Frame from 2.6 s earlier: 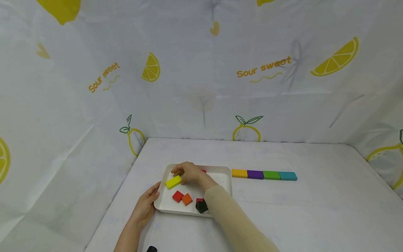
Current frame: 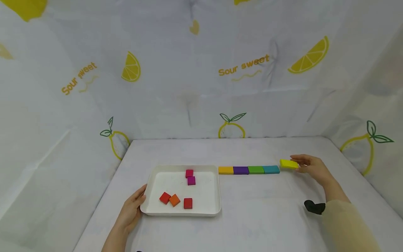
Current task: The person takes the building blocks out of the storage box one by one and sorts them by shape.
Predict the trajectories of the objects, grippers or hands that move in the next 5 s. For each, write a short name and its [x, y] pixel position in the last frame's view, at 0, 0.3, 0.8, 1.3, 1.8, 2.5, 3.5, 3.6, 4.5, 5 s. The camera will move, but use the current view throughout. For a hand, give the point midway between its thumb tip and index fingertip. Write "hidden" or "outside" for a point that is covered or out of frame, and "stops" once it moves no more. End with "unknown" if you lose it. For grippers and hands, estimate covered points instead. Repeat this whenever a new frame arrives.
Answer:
dark red square block: [188, 203] [188, 203] [188, 203] [188, 203] [188, 203] [188, 203] [188, 203] [188, 203] [189, 201] [218, 174]
right hand: [297, 164] [297, 168] [296, 168] [296, 167] [288, 159] [214, 171] [189, 204] [189, 205] [192, 201] [221, 174]

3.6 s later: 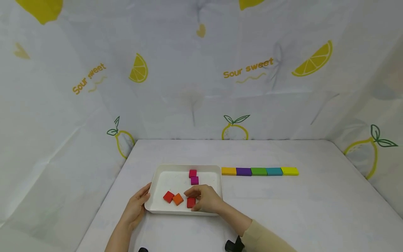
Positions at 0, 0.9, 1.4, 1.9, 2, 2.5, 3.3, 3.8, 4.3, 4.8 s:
dark red square block: [191, 202] [192, 200] [222, 174] [228, 179] [228, 181] stops
right hand: [192, 204] [195, 200] [224, 174] [232, 180] [231, 181] [230, 183] [230, 183] [221, 180] [193, 194] [182, 198]

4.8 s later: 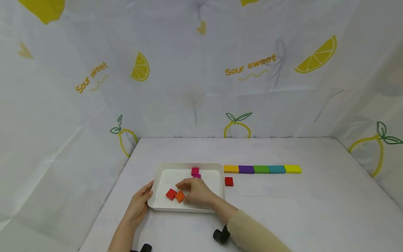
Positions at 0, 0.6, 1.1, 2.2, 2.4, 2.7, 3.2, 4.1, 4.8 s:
orange square block: [180, 197] [180, 197] [181, 197] [219, 171] [230, 173] [241, 177] [239, 180] stops
right hand: [184, 196] [184, 196] [185, 195] [224, 169] [236, 171] [247, 175] [245, 179] stops

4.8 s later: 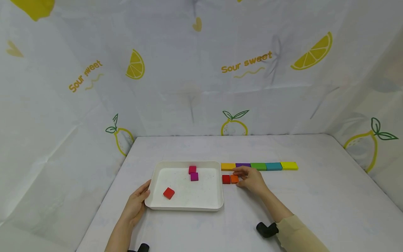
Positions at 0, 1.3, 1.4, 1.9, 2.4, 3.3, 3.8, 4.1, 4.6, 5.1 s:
magenta square block: [195, 176] [195, 176] [195, 176] [194, 176] [195, 176] [211, 168] [239, 170] [244, 175] [243, 179] [243, 179]
right hand: [240, 178] [203, 170] [201, 170] [201, 174] [199, 175] [216, 167] [245, 168] [250, 174] [249, 178] [248, 178]

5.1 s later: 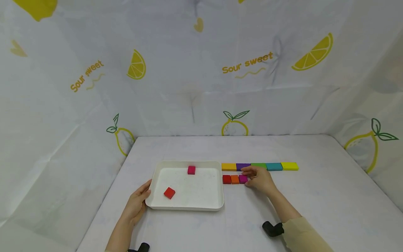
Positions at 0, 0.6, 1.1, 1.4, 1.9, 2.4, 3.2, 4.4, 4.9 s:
bright red square block: [169, 193] [169, 193] [169, 193] [169, 193] [169, 193] [169, 192] [170, 192] [211, 167] [239, 167]
right hand: [249, 178] [249, 179] [230, 173] [213, 174] [183, 188] [171, 193] [173, 192] [214, 167] [243, 165]

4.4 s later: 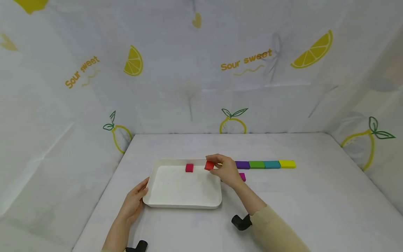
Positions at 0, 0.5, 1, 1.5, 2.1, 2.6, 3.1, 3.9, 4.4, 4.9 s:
bright red square block: [209, 165] [237, 165] [252, 172] [250, 177] stops
right hand: [213, 165] [241, 163] [256, 170] [254, 175] [253, 175] [253, 175] [244, 167] [193, 169] stops

